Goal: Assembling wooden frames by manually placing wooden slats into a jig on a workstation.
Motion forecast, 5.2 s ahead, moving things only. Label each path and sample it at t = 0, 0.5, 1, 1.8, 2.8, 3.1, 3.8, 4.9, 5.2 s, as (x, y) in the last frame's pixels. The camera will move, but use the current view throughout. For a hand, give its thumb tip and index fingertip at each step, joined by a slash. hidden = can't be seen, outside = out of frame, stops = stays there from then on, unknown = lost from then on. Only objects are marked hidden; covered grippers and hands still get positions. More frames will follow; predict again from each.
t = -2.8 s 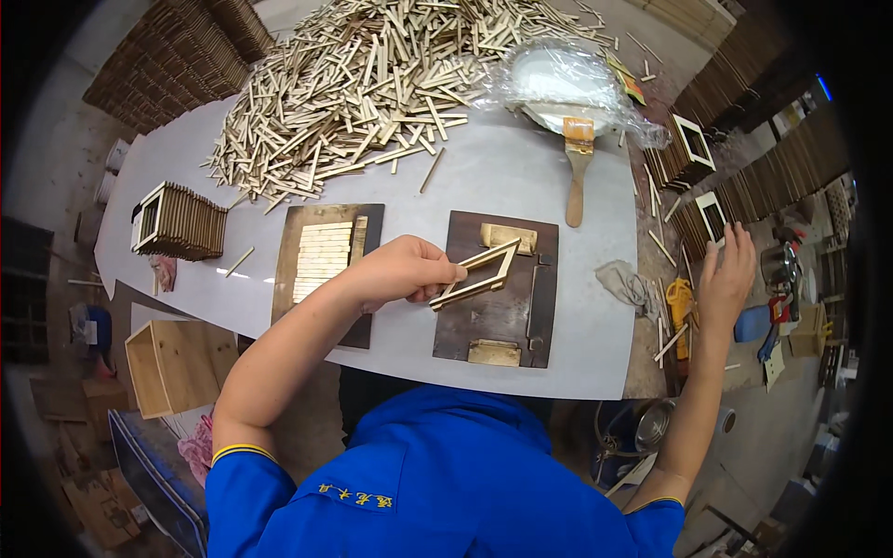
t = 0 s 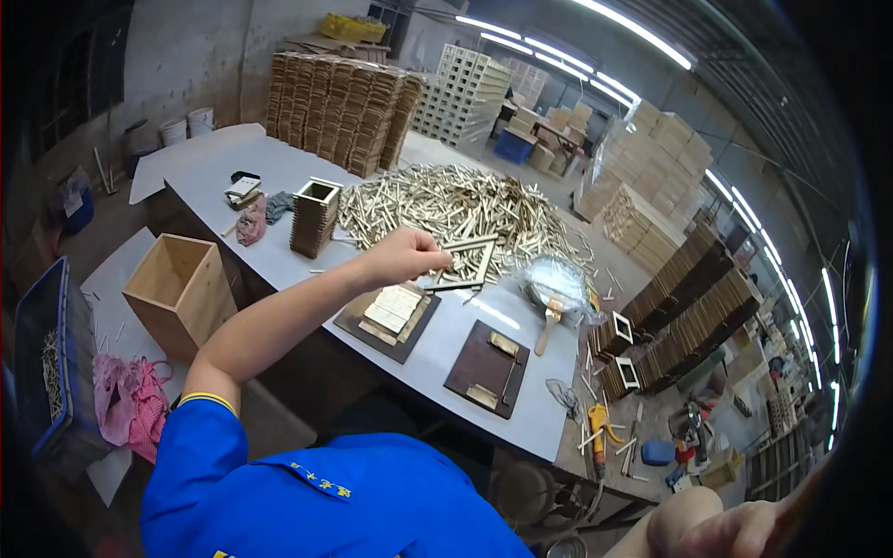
rectangular wooden frame: (460, 264) (470, 277) (471, 300) (470, 304) (396, 274) (359, 228) (310, 196) (316, 188) (316, 188)
rectangular wooden frame: (627, 372) (627, 372) (627, 372) (628, 370) (632, 340) (634, 340) (637, 336) (492, 378) (493, 383)
left hand: (446, 261)/(433, 274) (454, 266)/(440, 277) (453, 294)/(441, 301) (458, 305)/(449, 309) (377, 266)/(368, 267) (338, 221)/(328, 223) (299, 187)/(285, 192) (381, 291)/(384, 287) (384, 291)/(384, 287)

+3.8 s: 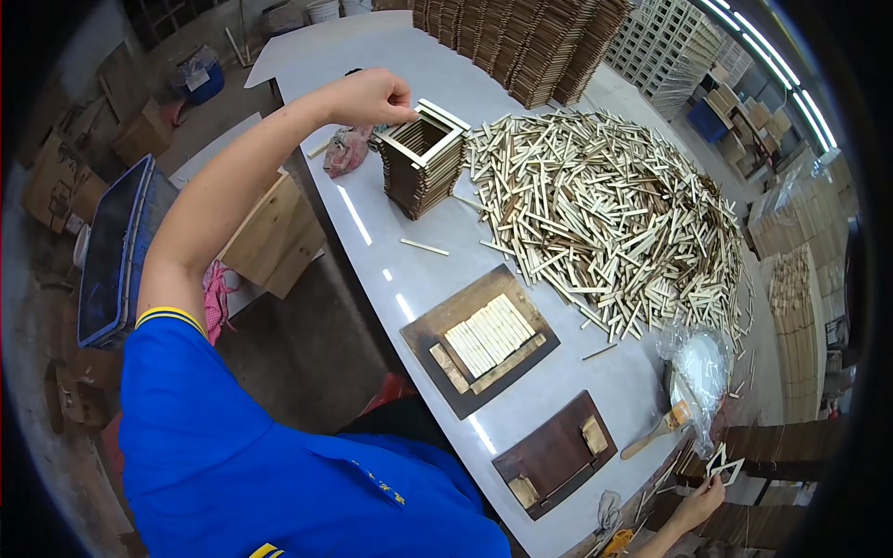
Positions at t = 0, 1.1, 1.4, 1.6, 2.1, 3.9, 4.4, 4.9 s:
rectangular wooden frame: (723, 467) (562, 451) (561, 455) stops
thin wooden slat: (518, 314) (518, 314) (517, 317) (522, 303) (558, 443) (575, 443) stops
left hand: (409, 116)/(388, 121) (492, 292)/(498, 289) (495, 296)/(498, 290) (489, 286)/(497, 280) (524, 426)/(541, 424) (551, 421)/(564, 421) (544, 426)/(561, 422) (548, 440)/(570, 430)
right hand: (709, 483)/(716, 476) (539, 476)/(549, 461) (543, 478)/(557, 467) (539, 478)/(553, 473) (530, 479)/(541, 476) (530, 475)/(570, 449) stops

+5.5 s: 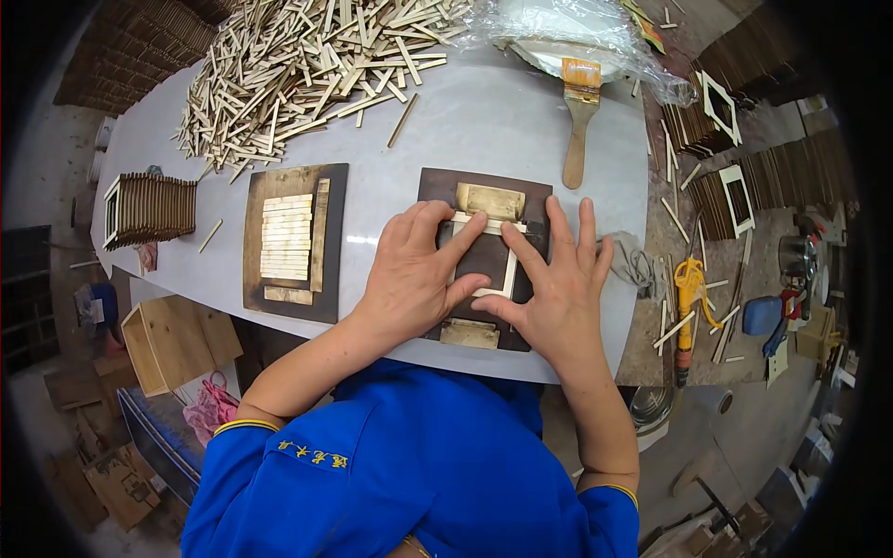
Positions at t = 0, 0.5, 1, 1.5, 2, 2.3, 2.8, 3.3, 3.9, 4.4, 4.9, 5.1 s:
rectangular wooden frame: (484, 259) (484, 280) (477, 274) (479, 283) stops
thin wooden slat: (488, 223) (488, 244) stops
thin wooden slat: (285, 276) (285, 276) (285, 276) (285, 276) (286, 284) (304, 292) (375, 294) (442, 299) (477, 312) stops
left hand: (480, 278)/(479, 220) (446, 318)/(456, 287) (289, 282)/(269, 259) (279, 276)/(274, 268) (267, 278)/(276, 264) (289, 303)/(298, 279) (366, 326)/(368, 306) (411, 317)/(416, 311) (435, 312)/(441, 306) (432, 322)/(442, 308) (436, 336)/(448, 308) (436, 328)/(447, 299)
right hand: (482, 301)/(508, 231) (481, 333)/(497, 298) (440, 333)/(441, 303) (337, 335)/(314, 299) (333, 338)/(311, 300) (341, 332)/(329, 282) (377, 313)/(384, 246) (478, 290)/(503, 232) (488, 339)/(486, 314) (478, 336)/(482, 310) (485, 343)/(495, 309) (485, 345)/(505, 303)

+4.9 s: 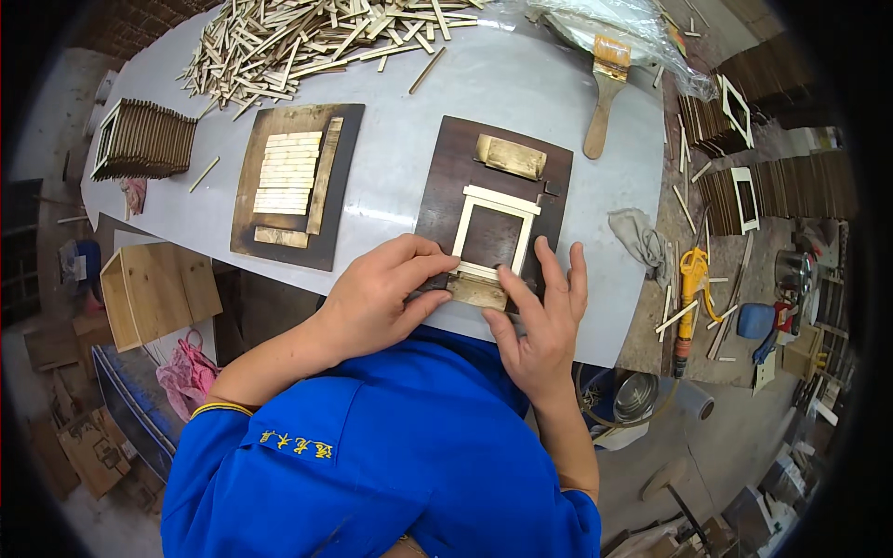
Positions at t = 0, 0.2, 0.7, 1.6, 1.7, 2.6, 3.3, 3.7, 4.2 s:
rectangular wooden frame: (493, 236) (493, 236) (493, 236) (492, 237) (490, 237) (422, 156) (345, 140) (335, 139) (338, 142)
thin wooden slat: (502, 199) (502, 199) (502, 199) (500, 200) (498, 199) (429, 104) (355, 112) (342, 112) (341, 111)
thin wooden slat: (480, 272) (483, 273) (482, 275) (485, 274) (483, 273) (415, 199) (342, 157) (332, 158) (337, 170)
left hand: (437, 293)/(454, 263) (438, 285)/(454, 253) (468, 206)/(488, 171) (456, 218)/(443, 219) (458, 214)/(445, 217) (390, 141)/(375, 154) (342, 138)/(326, 160) (328, 137)/(308, 160) (315, 135)/(297, 153)
right hand: (487, 306)/(502, 271) (488, 308)/(514, 264) (523, 265)/(534, 218) (521, 238)/(519, 204) (522, 238)/(521, 199) (736, 213)/(753, 197) (726, 206)/(738, 192) (725, 203)/(735, 196) (744, 212)/(748, 206)

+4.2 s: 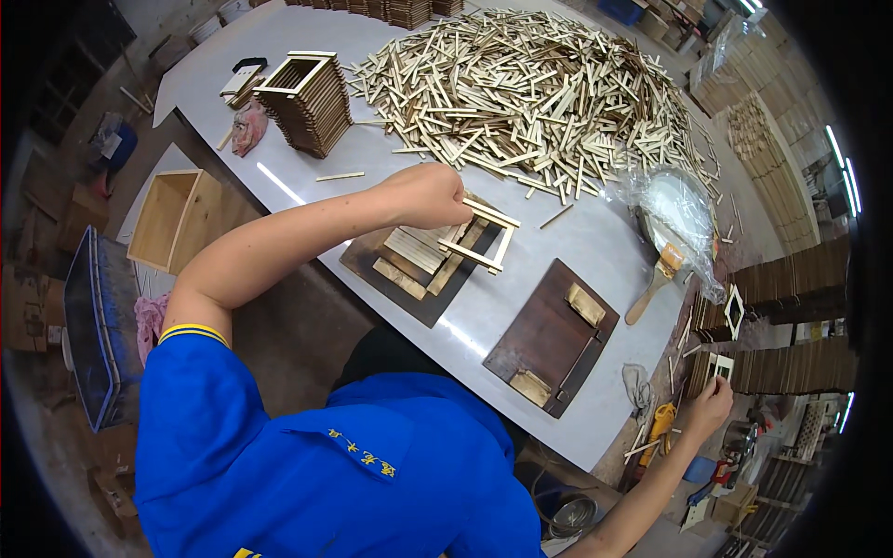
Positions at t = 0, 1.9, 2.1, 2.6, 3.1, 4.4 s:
rectangular wooden frame: (479, 233) (297, 74) (296, 73) (303, 75) (304, 75) (300, 66)
rectangular wooden frame: (720, 372) (562, 320) (562, 319) (561, 320) (561, 320) (552, 328)
thin wooden slat: (491, 211) (313, 54) (316, 53) hidden hidden hidden
thin wooden slat: (470, 254) (279, 91) (278, 89) hidden hidden hidden
left hand: (457, 214)/(434, 217) (285, 64)/(274, 71) (302, 52)/(295, 45) (321, 70)/(324, 43) (318, 73)/(319, 45) (403, 201)/(410, 193)
right hand: (713, 382)/(718, 379) (536, 343)/(544, 320) (536, 341)/(544, 319) unknown

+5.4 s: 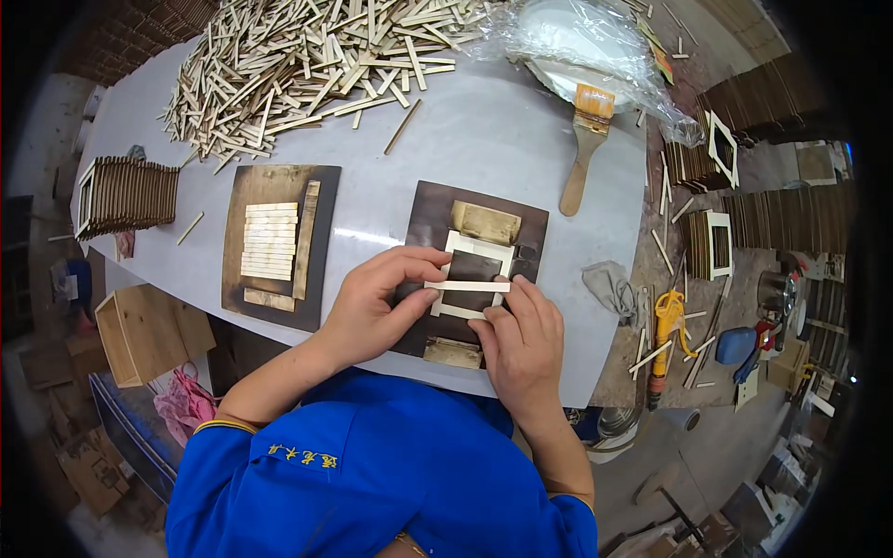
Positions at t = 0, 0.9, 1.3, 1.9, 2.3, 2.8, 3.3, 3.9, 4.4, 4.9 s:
rectangular wooden frame: (472, 280) (471, 279) (471, 280) (471, 280) (471, 281) (471, 277) (472, 280) (466, 302) stops
thin wooden slat: (467, 286) (475, 259) (477, 247) (475, 246) (480, 246) (481, 247) (483, 243) (475, 265) stops
left hand: (429, 297)/(442, 282) (434, 269)/(446, 256) (431, 247)/(444, 235) (416, 263)/(433, 239) (423, 278)/(442, 250) (459, 295)/(468, 240) (457, 296)/(464, 240) (402, 315)/(412, 284) (248, 279)/(233, 259) (266, 269)/(260, 259)
right hand: (477, 322)/(488, 313) (475, 318)/(499, 272) (472, 318)/(492, 256) (469, 322)/(495, 257) (469, 324)/(502, 259) (471, 318)/(501, 252) (470, 317)/(498, 257) (461, 348)/(475, 312) (340, 345)/(322, 310) (313, 333)/(296, 298)

